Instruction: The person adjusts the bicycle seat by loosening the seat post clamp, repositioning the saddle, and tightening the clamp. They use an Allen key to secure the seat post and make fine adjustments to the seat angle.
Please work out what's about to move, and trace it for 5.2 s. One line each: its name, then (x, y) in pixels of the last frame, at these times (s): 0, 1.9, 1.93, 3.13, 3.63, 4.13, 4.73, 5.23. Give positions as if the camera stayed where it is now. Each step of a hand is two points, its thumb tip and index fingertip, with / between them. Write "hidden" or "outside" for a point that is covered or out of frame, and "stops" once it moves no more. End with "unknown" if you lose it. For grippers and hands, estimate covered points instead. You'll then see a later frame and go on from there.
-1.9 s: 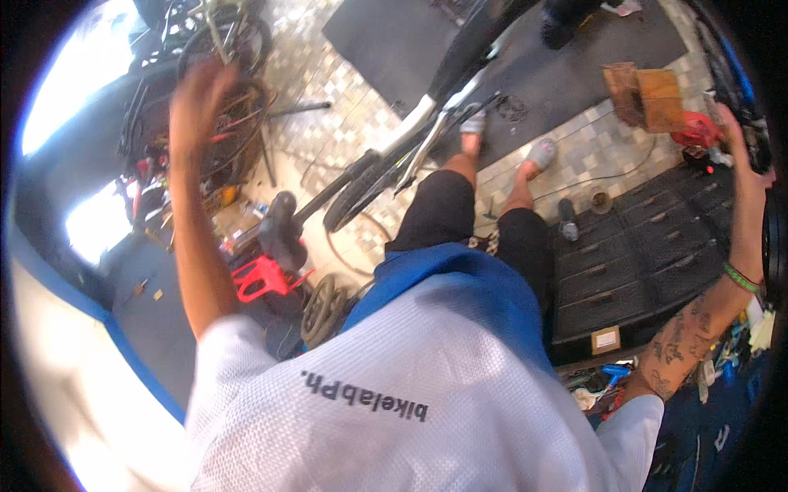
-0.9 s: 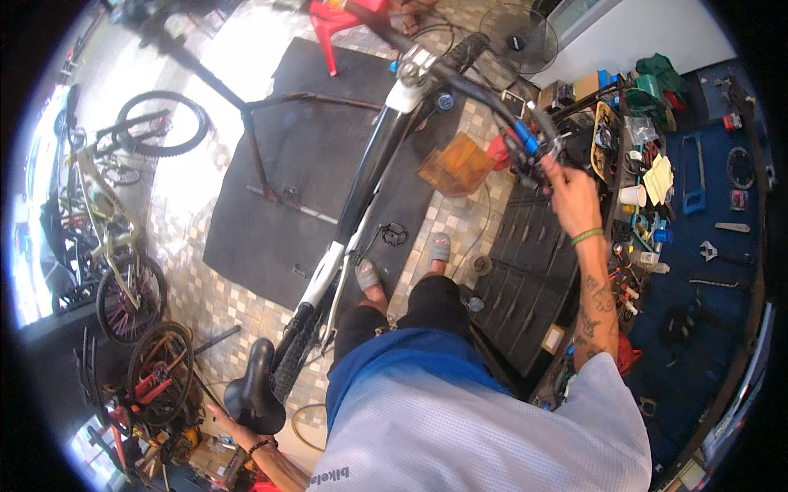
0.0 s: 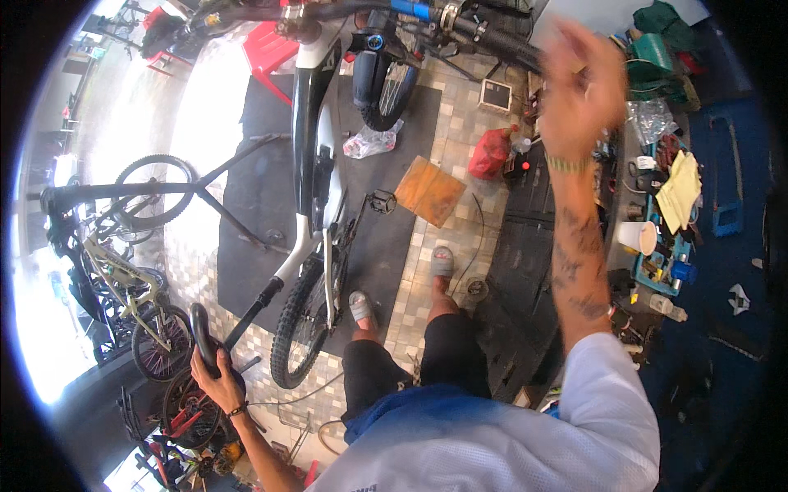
black and white mountain bike: (310, 203) (329, 176) (336, 173) (293, 220) (259, 241) (277, 221) (296, 263) (316, 247)
black T-handle Allen key: hidden hidden hidden (668, 484) hidden hidden (343, 281) (299, 278)
small wooden stool: (428, 191) (428, 191) (428, 191) (428, 191) (413, 318) (421, 302) (394, 300) (394, 300)
left hand: (218, 350)/(196, 344) (208, 310)/(189, 304) (210, 309)/(189, 300) (226, 297)/(196, 284) (224, 324)/(196, 310) (226, 335)/(193, 319) (215, 314)/(185, 309) (210, 304)/(178, 303)
right hand: (550, 60)/(547, 49) (419, 326)/(422, 315) (450, 335)/(454, 322) (671, 475)/(677, 477) (397, 299)/(395, 290) (429, 307)/(428, 303) (340, 290)/(347, 287) (307, 284)/(287, 271)

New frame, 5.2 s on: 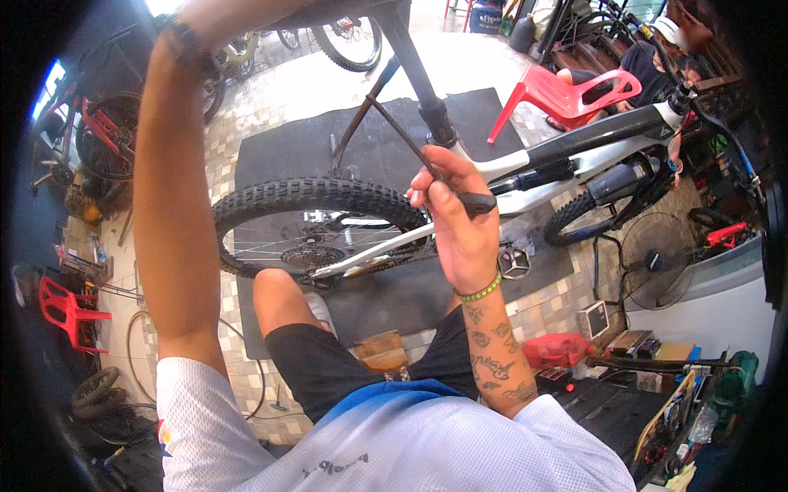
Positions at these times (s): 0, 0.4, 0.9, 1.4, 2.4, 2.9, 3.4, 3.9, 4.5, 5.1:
black and white mountain bike: (517, 175) (499, 179) (493, 162) (449, 178) (519, 141) (524, 166) (527, 177) (536, 180) stops
black T-handle Allen key: (433, 170) (410, 171) (331, 133) (343, 61) (315, 74) (325, 58) (355, 70) (342, 63) (399, 121) (415, 41)
left hand: outside outside (289, 122)/(324, 118) (285, 60)/(323, 57) (242, 101)/(312, 65) (230, 87)/(312, 59) (346, 60)/(334, 52) (320, 78)/(312, 67) (352, 139)/(355, 131) (360, 39)/(356, 13)
right hand: (436, 185)/(430, 147) (410, 176)/(409, 125) (377, 122)/(381, 83) (378, 36)/(404, 4) (375, 51)/(387, 34) (361, 40)/(371, 31) (355, 46)/(371, 31) (361, 79)/(406, 32) (373, 142)/(374, 117) (428, 27)/(418, 14)

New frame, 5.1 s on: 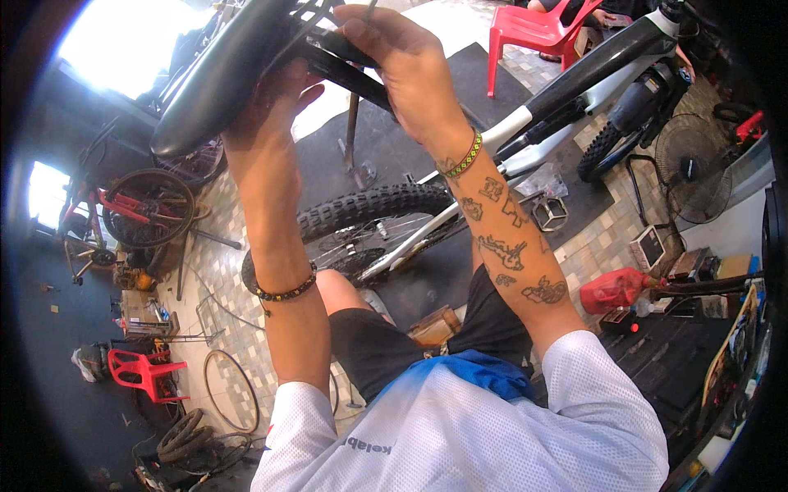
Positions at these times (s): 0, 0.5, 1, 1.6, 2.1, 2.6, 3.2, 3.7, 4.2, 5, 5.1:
black and white mountain bike: (517, 129) (522, 131) (528, 119) (550, 93) (563, 96) (556, 101) (515, 127) (502, 118) (476, 158) (475, 165) (475, 165)
black T-handle Allen key: (345, 47) (349, 46) (348, 44) outside hidden hidden (375, 98) (355, 153) (303, 125) (296, 119) (295, 123)
left hand: (293, 71)/(280, 49) (301, 66)/(289, 46) (355, 48)/(323, 32) (335, 24)/(308, 20) outside outside outside (358, 176)/(325, 119) (262, 118)/(273, 92) (262, 144)/(279, 113) (269, 150)/(285, 115)
right hand: (348, 30)/(338, 20) (342, 14)/(326, 15) (355, 5)/(336, 3) outside outside outside (381, 95)/(369, 88) (375, 194)/(353, 178) (311, 93)/(338, 38) (320, 70)/(322, 38) (322, 67)/(325, 35)

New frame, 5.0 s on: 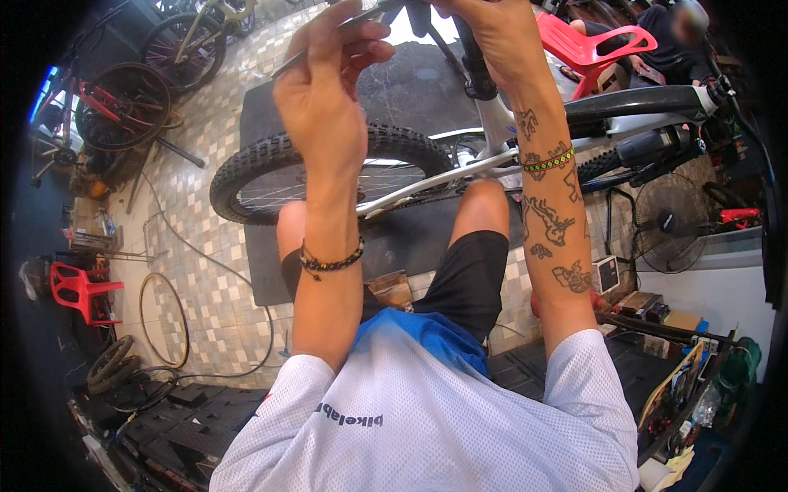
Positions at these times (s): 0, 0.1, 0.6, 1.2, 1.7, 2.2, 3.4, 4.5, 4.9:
black and white mountain bike: (517, 138) (516, 138) (574, 119) (584, 121) (590, 121) (586, 113) (580, 114) (593, 99) (594, 101)
black T-handle Allen key: (363, 20) (366, 21) (366, 18) (392, 2) (382, 10) (385, 2) (402, 3) (383, 30) (372, 8)
left hand: (316, 29)/(342, 8) (326, 35)/(353, 10) (330, 34)/(355, 12) outside outside/(358, 4) outside (391, 7)/outside (339, 8)/outside outside
right hand: outside outside outside outside outside (391, 3)/outside outside outside (389, 4)/outside

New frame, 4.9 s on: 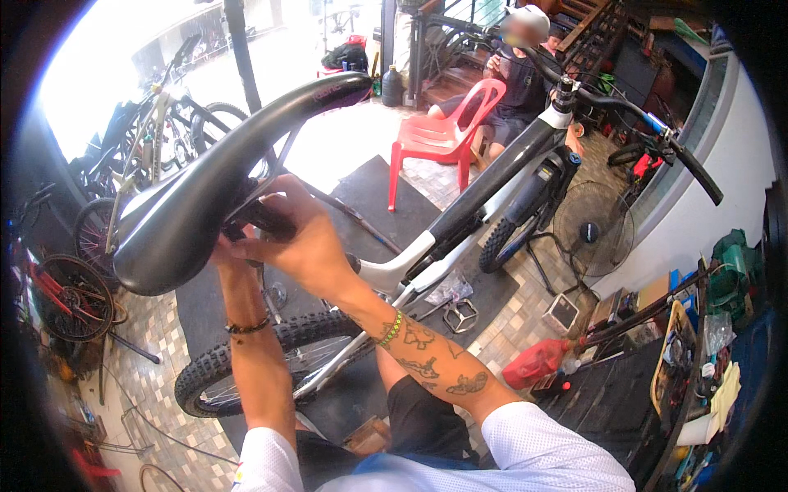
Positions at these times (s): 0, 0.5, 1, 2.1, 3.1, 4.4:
black and white mountain bike: (425, 252) (415, 258) (416, 264) (402, 282) (412, 291) (398, 290)
black T-handle Allen key: (236, 231) (252, 224) (240, 283) (275, 258) (268, 269) (270, 273)
left hand: (199, 223)/(213, 187) (213, 209)/(233, 181) (242, 299)/(235, 275) (288, 271)/(276, 256) (262, 280)/(277, 301) (255, 281)/(288, 276)
right hand: (237, 251)/(255, 193) (241, 250)/(258, 192) (278, 233)/(299, 186) (233, 216)/(242, 174) (232, 232)/(240, 185) (335, 131)/(315, 79)

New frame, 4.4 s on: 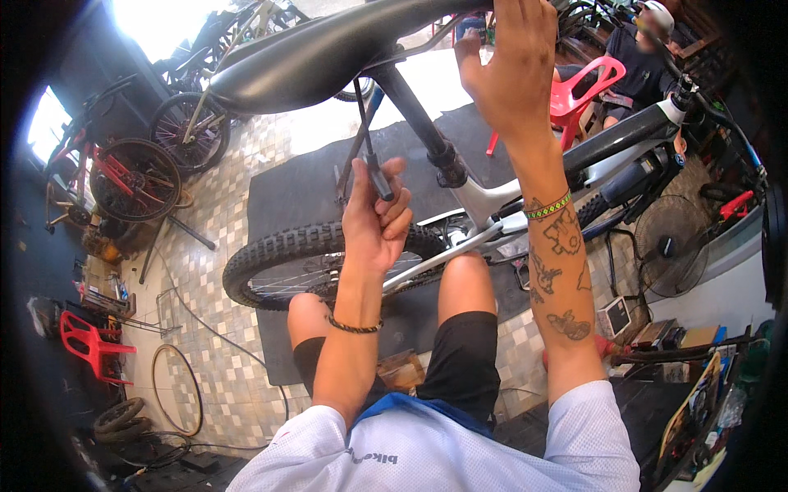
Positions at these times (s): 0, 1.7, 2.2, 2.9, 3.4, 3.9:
black and white mountain bike: (511, 203) hidden hidden (493, 193) stops
black T-handle Allen key: (372, 160) (355, 156) (369, 141) (361, 154) (359, 151) (366, 151)
left hand: (353, 165)/(390, 167) (382, 173)/(354, 150) (382, 171)/(356, 140) (352, 164)/(360, 140) (368, 172)/(353, 148) (358, 144)/(388, 160)

